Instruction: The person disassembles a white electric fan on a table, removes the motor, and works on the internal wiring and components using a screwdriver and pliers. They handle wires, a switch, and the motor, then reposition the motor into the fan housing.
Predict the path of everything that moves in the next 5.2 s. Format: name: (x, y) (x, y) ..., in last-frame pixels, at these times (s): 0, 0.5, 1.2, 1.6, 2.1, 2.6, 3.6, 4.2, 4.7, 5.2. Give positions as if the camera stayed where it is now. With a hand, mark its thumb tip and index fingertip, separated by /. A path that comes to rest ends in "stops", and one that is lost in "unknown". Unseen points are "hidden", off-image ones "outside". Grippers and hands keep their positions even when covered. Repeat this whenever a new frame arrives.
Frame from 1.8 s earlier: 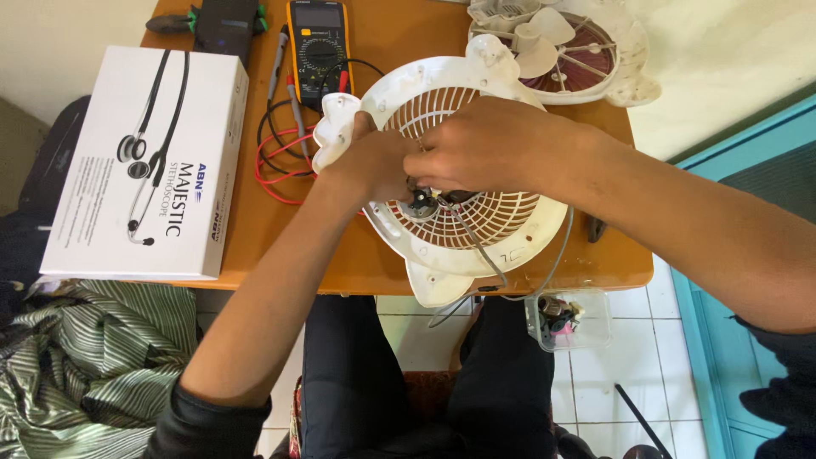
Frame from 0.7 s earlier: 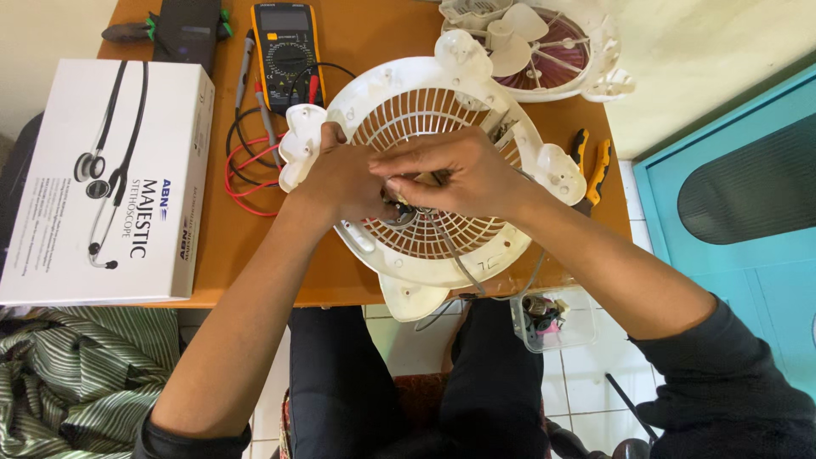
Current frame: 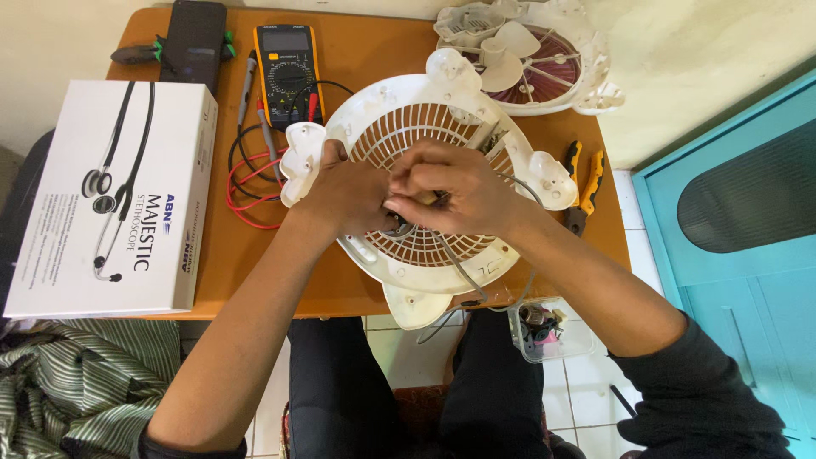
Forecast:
left hand: (392, 232)/(392, 212) (389, 231)/(382, 214) (387, 235)/(386, 220) (387, 236)/(387, 222) (388, 233)/(379, 214) (390, 233)/(377, 208) (387, 232)/(372, 214) (387, 233)/(374, 216) (382, 231)/(380, 222) (385, 237)/(380, 220)
right hand: (397, 208)/(411, 196) (392, 199)/(418, 191) (411, 206)/(427, 197) (409, 203)/(425, 194) (411, 201)/(420, 204) (393, 213)/(426, 201) (395, 204)/(427, 195) (395, 213)/(410, 200) (406, 201)/(424, 192) (411, 213)/(430, 202)

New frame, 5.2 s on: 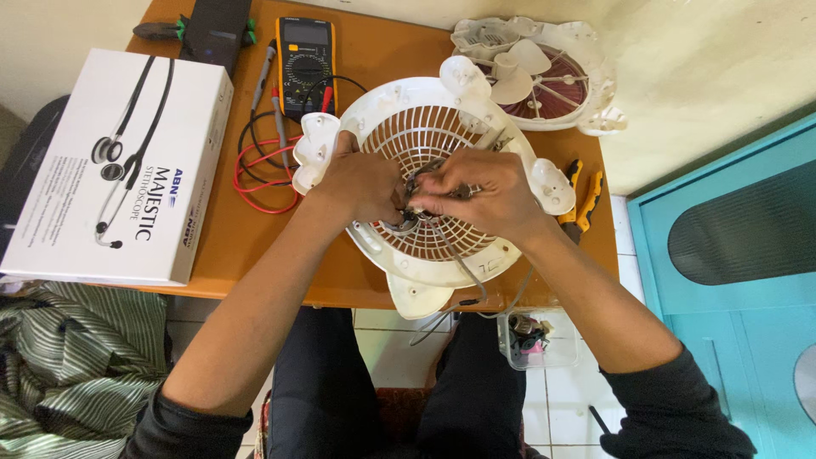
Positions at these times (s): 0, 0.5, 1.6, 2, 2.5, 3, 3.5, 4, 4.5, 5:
clear and yellow tester screwdriver: (417, 196) (423, 189) (433, 171) (427, 149) (582, 328) (626, 369) (626, 378) (608, 387) (584, 378) (589, 392)
black motor bearing bracket: hidden hidden hidden hidden hidden (563, 337) (546, 344) (555, 330) (561, 353) (555, 354)
metal motor rotor: hidden hidden hidden hidden hidden hidden hidden (582, 341) (561, 336) (551, 332)
left hand: (392, 229)/(389, 213) (390, 228)/(382, 211) (415, 201)/(416, 197) (420, 174)/(421, 153) (544, 343)/(555, 326) (546, 351)/(556, 336) (540, 357)/(548, 332) (552, 342)/(554, 321) (549, 341)/(550, 328) (529, 367)/(535, 353)
right hand: (423, 206)/(442, 196) (412, 199)/(456, 192) (429, 136)/(432, 114) (434, 138)/(424, 132) (561, 326)/(569, 313) (615, 351)/(610, 340) (662, 391)/(631, 369) (611, 396)/(601, 372) (572, 370)/(579, 365) (595, 404)/(585, 380)

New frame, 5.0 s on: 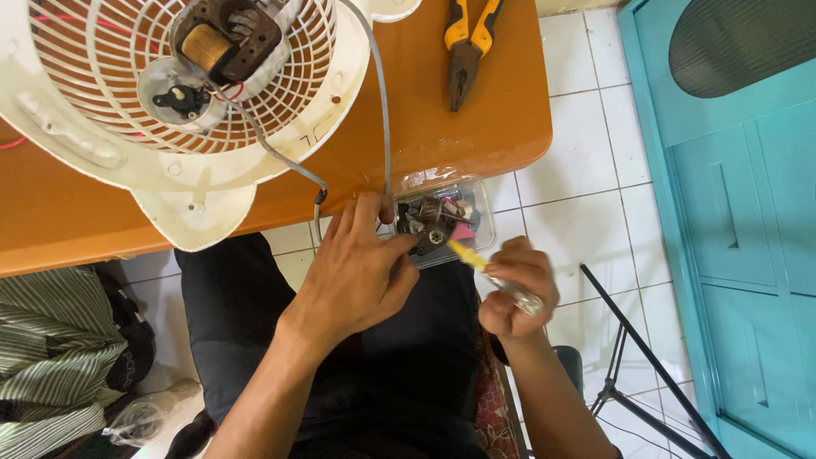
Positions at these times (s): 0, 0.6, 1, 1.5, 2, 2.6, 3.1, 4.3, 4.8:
clear and yellow tester screwdriver: (495, 277) (505, 271) (497, 285) (482, 265) (498, 269) (492, 261) (468, 271) (470, 262) (498, 253)
black motor bearing bracket: (432, 237) (450, 204) (450, 204) (450, 204) (452, 213) stops
left hand: (405, 261)/(410, 241) (409, 264)/(407, 251) (411, 261)/(417, 244) (403, 269)/(430, 220) (397, 262)/(414, 224) (388, 261)/(409, 238) (387, 264)/(411, 228) (388, 263)/(407, 226) (392, 262)/(404, 221)
right hand: (497, 290)/(494, 263) (506, 283)/(506, 265) (497, 306)/(492, 276) (466, 274)/(475, 254) (503, 296)/(497, 264) (488, 273)/(492, 254) (456, 290)/(459, 262) (466, 285)/(465, 254) (519, 273)/(501, 242)

